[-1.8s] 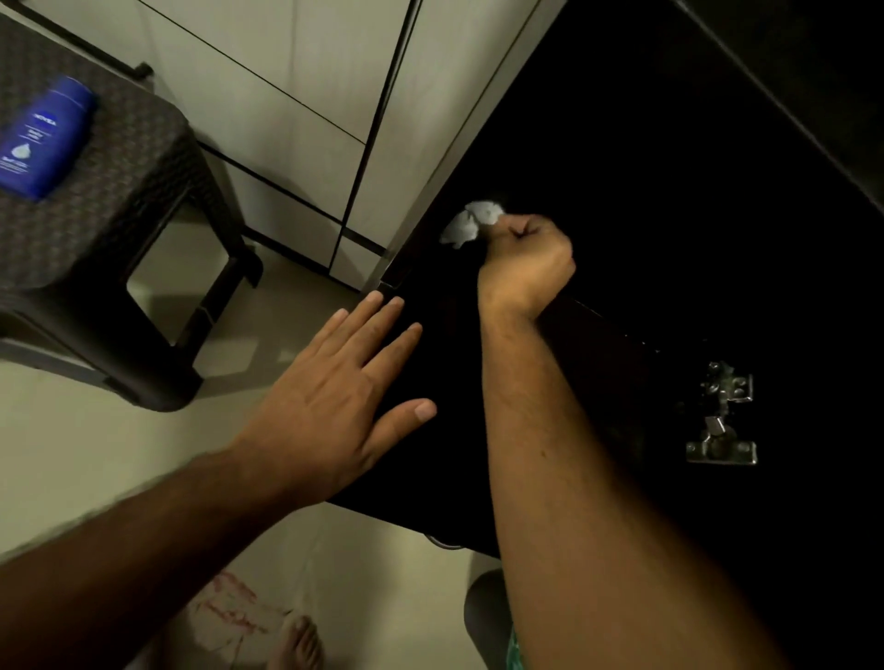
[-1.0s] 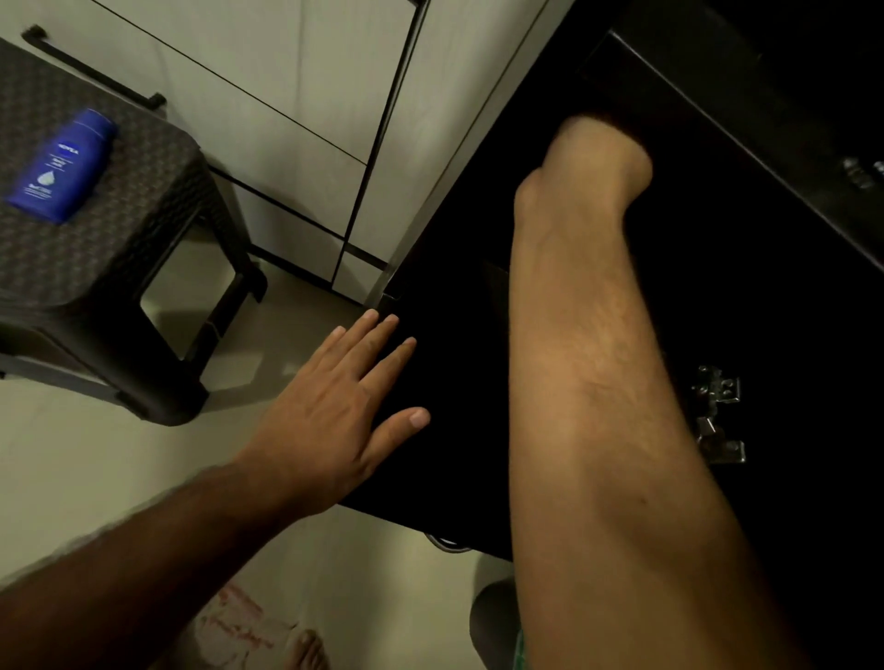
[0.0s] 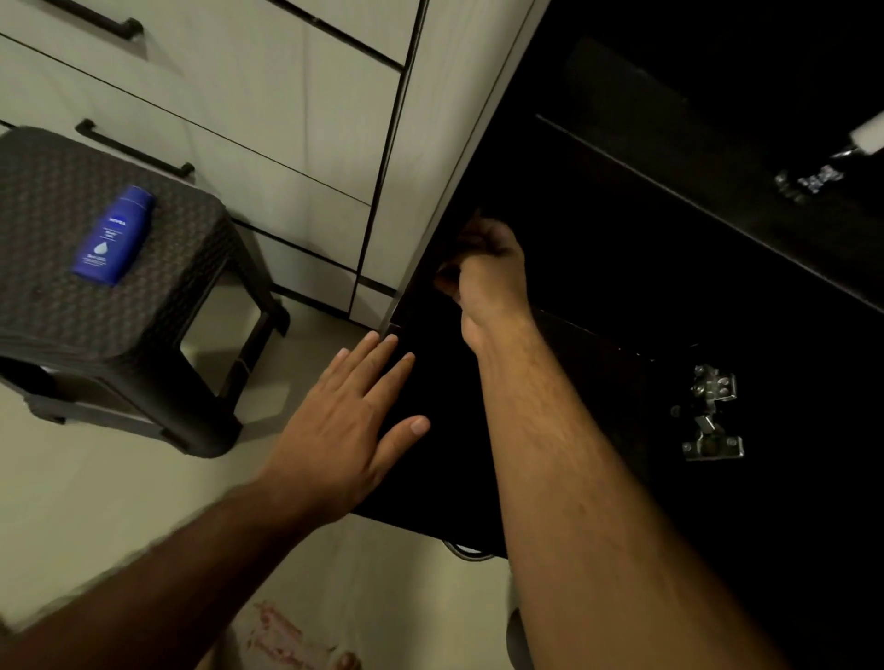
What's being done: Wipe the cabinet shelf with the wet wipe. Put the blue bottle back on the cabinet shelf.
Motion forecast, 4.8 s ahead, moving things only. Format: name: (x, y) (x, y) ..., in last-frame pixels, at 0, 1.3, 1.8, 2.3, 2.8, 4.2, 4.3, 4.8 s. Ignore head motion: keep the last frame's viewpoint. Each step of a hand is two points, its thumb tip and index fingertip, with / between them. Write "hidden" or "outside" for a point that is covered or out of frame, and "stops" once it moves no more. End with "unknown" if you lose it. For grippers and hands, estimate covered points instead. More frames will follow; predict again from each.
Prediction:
white wet wipe: hidden (537, 382) (569, 461) (635, 464) (518, 509) (97, 285) (78, 265) outside
left hand: (426, 417)/(412, 344) (432, 466)/(402, 387) (565, 521)/(519, 427) (579, 551)/(521, 447) (500, 576)/(466, 478) (52, 262)/(60, 260) (24, 241)/(29, 236) outside
right hand: (450, 255)/(456, 222) (542, 387)/(547, 401) (595, 496)/(568, 465) (620, 517)/(638, 474) (535, 555)/(523, 530) (109, 307)/(114, 268) (95, 286)/(117, 257) outside

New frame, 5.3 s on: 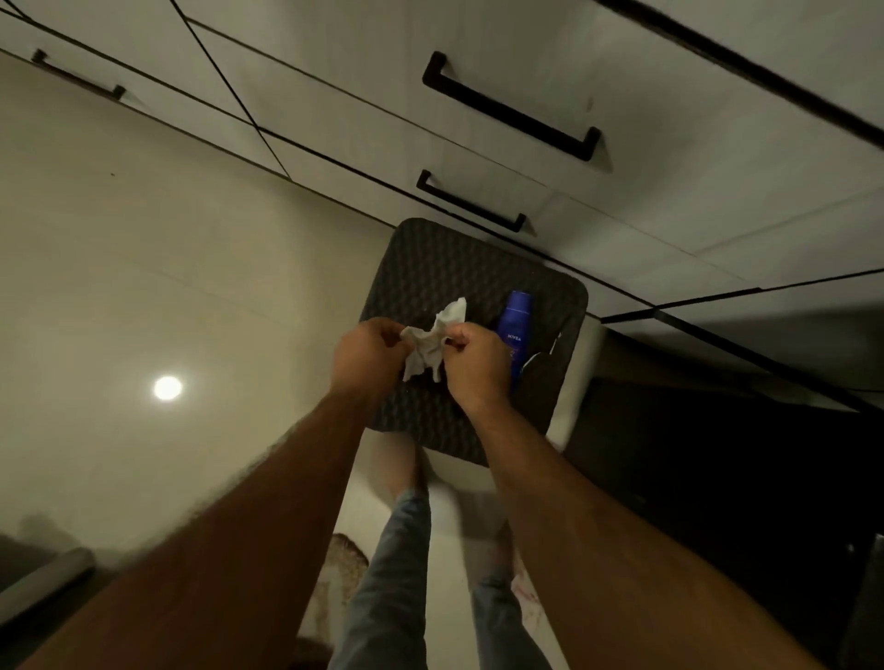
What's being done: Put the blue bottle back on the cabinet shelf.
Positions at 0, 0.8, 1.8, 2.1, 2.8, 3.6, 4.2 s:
blue Nivea bottle: (514, 333) (509, 344) (772, 510) outside outside outside outside
left hand: (408, 337)/(407, 335) (495, 332)/(490, 318) (752, 526)/(753, 485) outside outside outside outside
right hand: (445, 339)/(441, 329) (524, 344)/(530, 334) (784, 523)/(789, 477) outside outside outside outside

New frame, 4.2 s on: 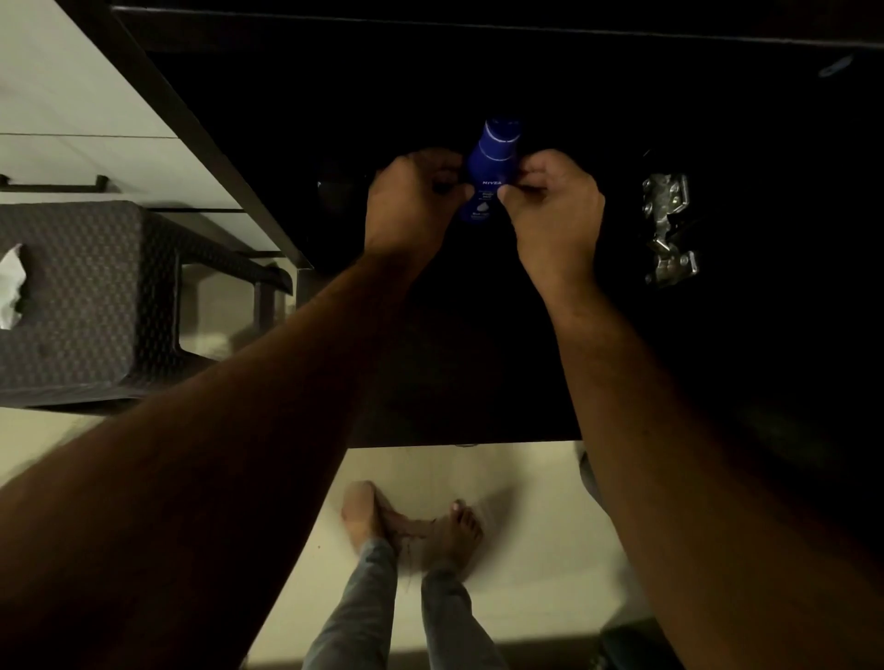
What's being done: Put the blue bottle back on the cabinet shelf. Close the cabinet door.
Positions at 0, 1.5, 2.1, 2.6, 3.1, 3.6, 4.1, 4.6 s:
blue Nivea bottle: (490, 170) (393, 316) (393, 316) (393, 316) (393, 316) (393, 316) (393, 316) hidden

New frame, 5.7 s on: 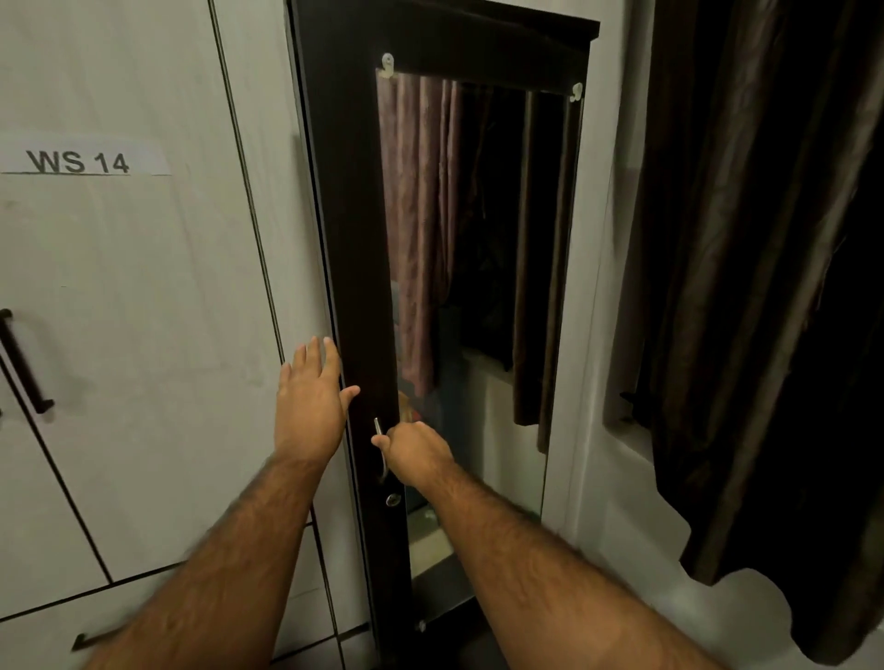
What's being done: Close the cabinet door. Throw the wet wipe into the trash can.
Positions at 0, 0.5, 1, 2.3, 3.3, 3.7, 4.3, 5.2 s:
dark mirrored cabinet door: (445, 325) (455, 320) (456, 318) (443, 474) stops
left hand: (353, 388)/(324, 341) (346, 372)/(314, 334) (342, 425)/(312, 389) outside outside outside/(388, 669) (561, 659)/(569, 663) outside
right hand: (376, 433)/(390, 450) (370, 418)/(378, 435) (371, 448)/(384, 458) outside outside outside/(411, 654) outside/(579, 669) outside

